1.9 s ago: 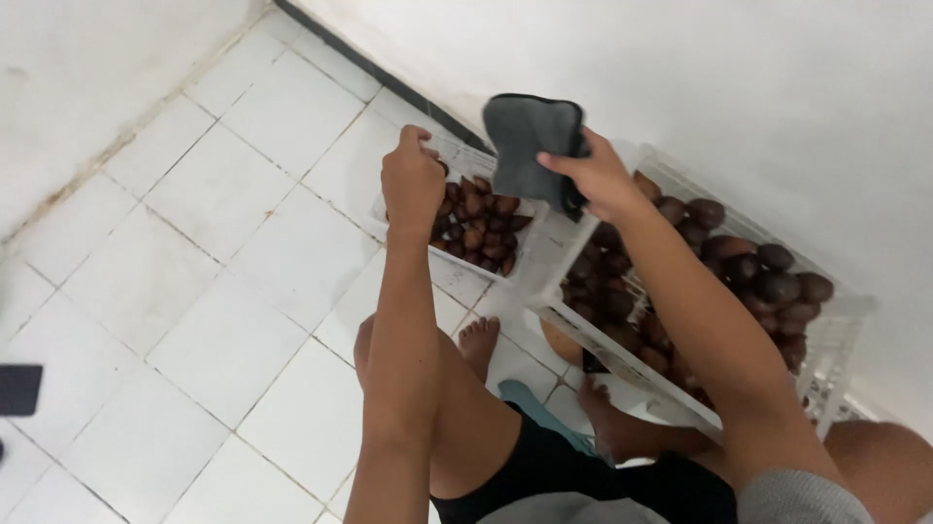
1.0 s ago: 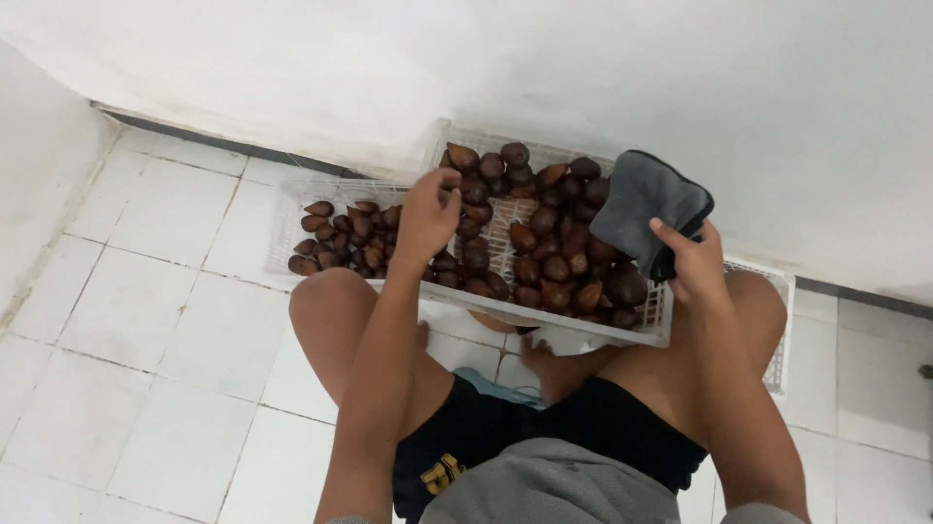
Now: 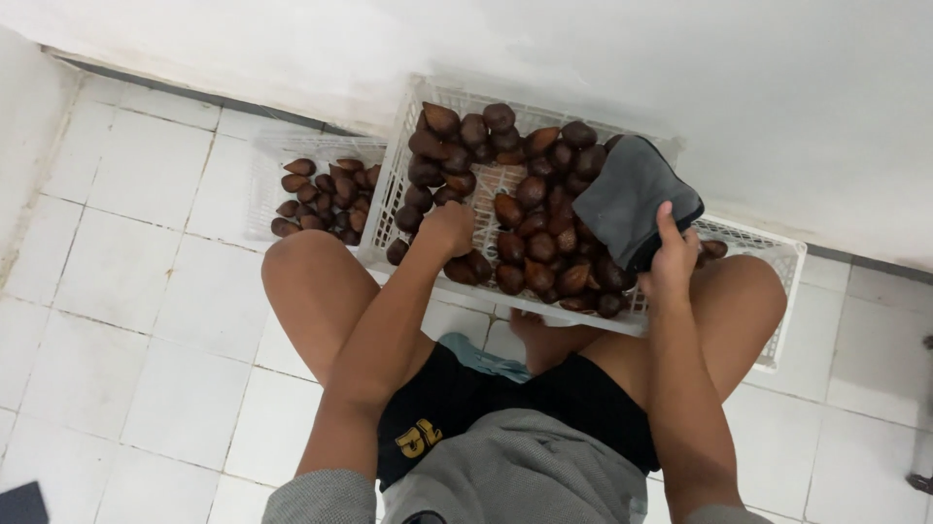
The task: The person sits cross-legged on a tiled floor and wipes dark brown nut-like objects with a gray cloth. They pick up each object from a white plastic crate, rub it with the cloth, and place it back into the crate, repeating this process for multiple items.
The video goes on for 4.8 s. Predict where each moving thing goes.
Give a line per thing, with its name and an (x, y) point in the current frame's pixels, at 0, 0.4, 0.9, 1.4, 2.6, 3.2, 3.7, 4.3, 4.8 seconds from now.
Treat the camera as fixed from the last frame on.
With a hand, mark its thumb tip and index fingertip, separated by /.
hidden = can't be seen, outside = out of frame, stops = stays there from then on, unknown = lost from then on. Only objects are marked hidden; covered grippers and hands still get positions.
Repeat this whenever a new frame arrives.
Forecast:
gray cloth with yellow-green underside: (634, 201) (634, 200) (621, 196) (622, 166) (539, 214) (562, 204) (571, 200) (568, 201) (558, 206)
dark brown salak fruit: (492, 218) (514, 209) (514, 182) (511, 184) hidden (530, 207) (546, 209) (552, 222) (536, 224)
left hand: (467, 242)/(458, 240) (513, 228)/(518, 193) (508, 191)/(513, 156) (496, 165)/(519, 167) (542, 231)/(539, 208) (542, 219)/(534, 200) (548, 220)/(532, 195) (556, 235)/(553, 204) (547, 233)/(545, 211)
right hand: (668, 196)/(663, 209) (666, 198)/(662, 211) (644, 208)/(645, 205) (630, 205)/(651, 191) (542, 235)/(546, 194) (564, 243)/(578, 238) (593, 197)/(568, 200) (595, 199)/(562, 193) (562, 220)/(561, 209)

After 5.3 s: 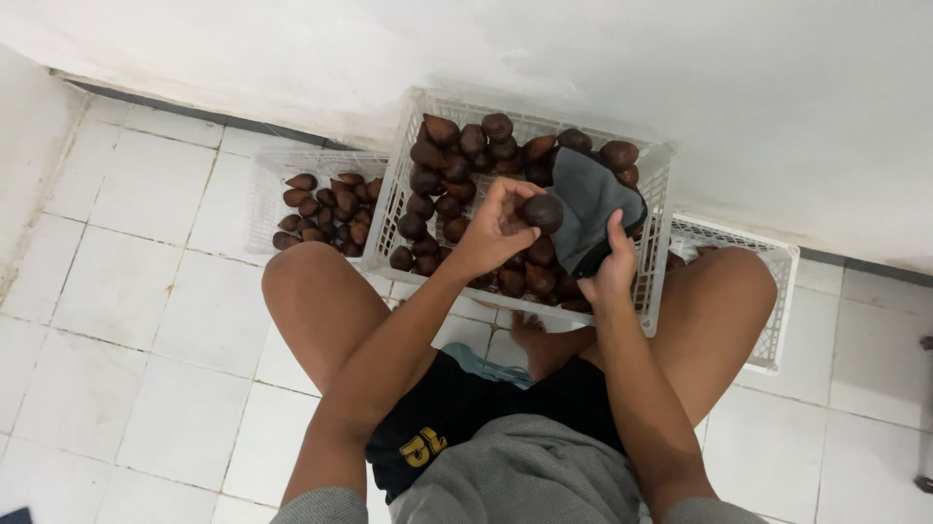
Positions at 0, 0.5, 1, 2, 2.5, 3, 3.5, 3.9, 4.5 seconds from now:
gray cloth with yellow-green underside: (593, 207) (593, 212) (595, 215) (584, 213) (583, 214) (585, 216) (585, 216) (585, 217) (573, 235)
dark brown salak fruit: (542, 213) (537, 214) (541, 202) (519, 215) (518, 215) (516, 222) (515, 221) (514, 219) (532, 211)
left hand: (539, 229)/(530, 200) (529, 227)/(541, 192) (527, 209)/(541, 175) (523, 207)/(541, 199) (527, 209)/(539, 203) (521, 192)/(539, 210) (519, 195)/(532, 209) (513, 197)/(533, 206) (537, 218)/(543, 191)
right hand: (621, 205)/(595, 196) (620, 225)/(610, 205) (605, 246)/(608, 228) (595, 233)/(601, 214) (592, 231)/(598, 212) (594, 233)/(602, 214) (592, 232)/(601, 212) (593, 235)/(601, 216) (557, 241)/(572, 231)

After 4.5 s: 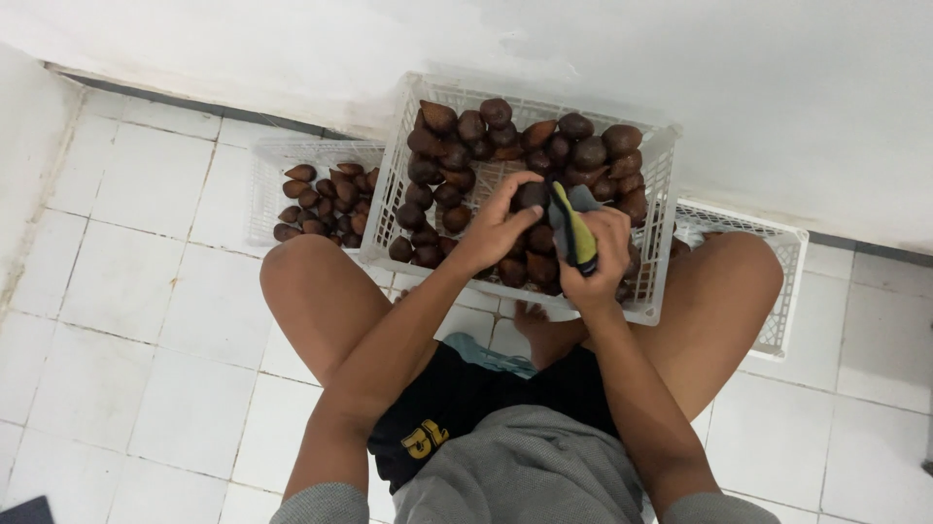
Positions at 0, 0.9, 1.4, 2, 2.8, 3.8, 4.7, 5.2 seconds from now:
gray cloth with yellow-green underside: (574, 224) (592, 216) (614, 197) (623, 187) (597, 204) (583, 214) (600, 208) (608, 198)
dark brown salak fruit: (532, 199) (535, 214) (540, 246) (532, 199) (543, 208) (553, 223) (545, 201) (554, 207)
left hand: (538, 207)/(543, 179) (546, 230)/(547, 181) (548, 269)/(554, 181) (526, 202)/(537, 170) (539, 210)/(549, 180) (557, 233)/(559, 198) (541, 213)/(551, 172) (554, 223)/(558, 171)
right hand: (558, 230)/(573, 219) (586, 229)/(598, 213) (619, 206)/(623, 185) (623, 208)/(636, 184) (608, 202)/(613, 190) (590, 209)/(606, 207) (607, 233)/(617, 207) (624, 208)/(626, 202)

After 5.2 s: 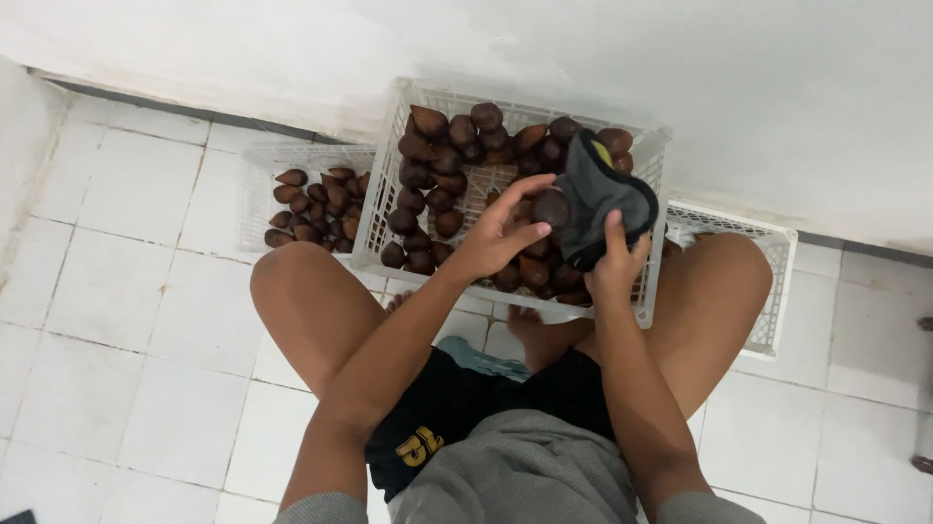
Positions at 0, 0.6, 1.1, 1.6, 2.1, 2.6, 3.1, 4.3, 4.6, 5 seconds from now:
gray cloth with yellow-green underside: (602, 199) (607, 201) (595, 200) (558, 209) (594, 197) (582, 195) (557, 204) (546, 203) (566, 201) (548, 202)
dark brown salak fruit: (548, 210) (548, 209) (554, 212) (531, 210) (542, 200) (558, 212) (542, 227) (526, 220) (552, 221) (530, 221)
left hand: (549, 225)/(552, 173) (550, 223)/(550, 181) (555, 229)/(553, 185) (551, 221)/(544, 204) (542, 211)/(537, 178) (555, 229)/(560, 191) (557, 238)/(560, 216) (540, 225)/(537, 192) (553, 235)/(555, 206) (548, 229)/(544, 183)
right hand: (618, 209)/(619, 204) (624, 210)/(628, 209) (610, 210)/(605, 201) (562, 237)/(587, 188) (606, 222)/(612, 210) (612, 191)/(572, 187) (565, 216)/(562, 199) (548, 218)/(555, 184) (588, 188)/(562, 191) (554, 215)/(559, 181)

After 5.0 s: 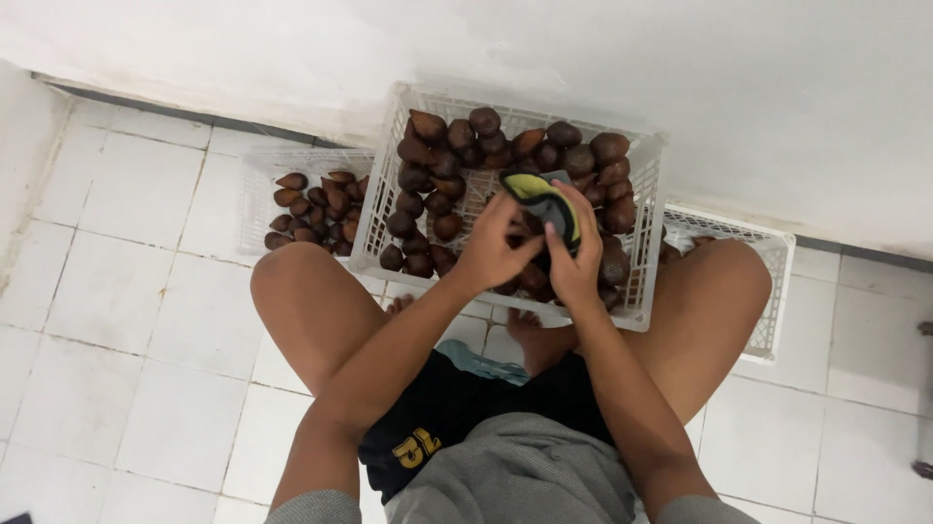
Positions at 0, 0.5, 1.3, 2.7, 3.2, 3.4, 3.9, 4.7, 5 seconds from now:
gray cloth with yellow-green underside: (545, 205) (552, 203) (563, 207) (581, 204) (573, 209) (571, 210) (574, 206) (562, 212) (581, 200)
dark brown salak fruit: (528, 224) (526, 215) (540, 227) (528, 215) (540, 209) (538, 211) (531, 214) (541, 225) (530, 203)
left hand: (545, 232)/(541, 187) (529, 204)/(521, 202) (547, 241)/(550, 211) (537, 231)/(540, 189) (540, 230)/(543, 189) (538, 231)/(537, 190) (538, 233)/(543, 186) (543, 239)/(548, 210) (537, 215)/(521, 193)
right hand: (552, 218)/(557, 185) (557, 218)/(566, 187) (572, 213)/(570, 209) (615, 207)/(589, 192) (605, 207)/(579, 195) (598, 209)/(575, 198) (596, 209)/(579, 202) (582, 198)/(551, 198) (601, 227)/(600, 212)

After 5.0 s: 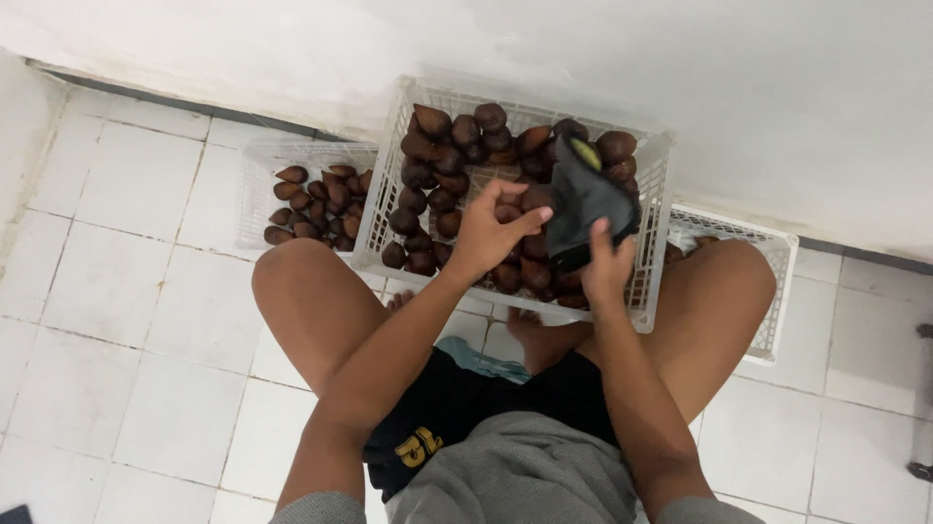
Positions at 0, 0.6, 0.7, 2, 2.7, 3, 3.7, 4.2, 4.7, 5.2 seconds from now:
gray cloth with yellow-green underside: (589, 199) (591, 202) (588, 203) (575, 201) (552, 213) (572, 204) (570, 208) (560, 217) (556, 215) (565, 207)
dark brown salak fruit: (538, 202) (555, 212) (543, 203) (541, 201) (548, 215) (551, 221) (550, 223) (537, 223) (524, 192) (529, 195)
left hand: (545, 215)/(528, 191) (550, 228)/(550, 188) (546, 223)/(538, 182) (542, 213)/(541, 183) (539, 214)/(540, 186) (554, 236)/(556, 196) (552, 239)/(555, 198) (555, 236)/(550, 187) (542, 200)/(522, 170) (533, 204)/(523, 188)
right hand: (608, 227)/(608, 211) (619, 204)/(591, 192) (601, 229)/(597, 221) (580, 226)/(580, 199) (551, 249)/(575, 200) (593, 201)/(571, 198) (586, 207)/(568, 203) (572, 219)/(567, 210) (573, 226)/(561, 216) (570, 238)/(569, 227)

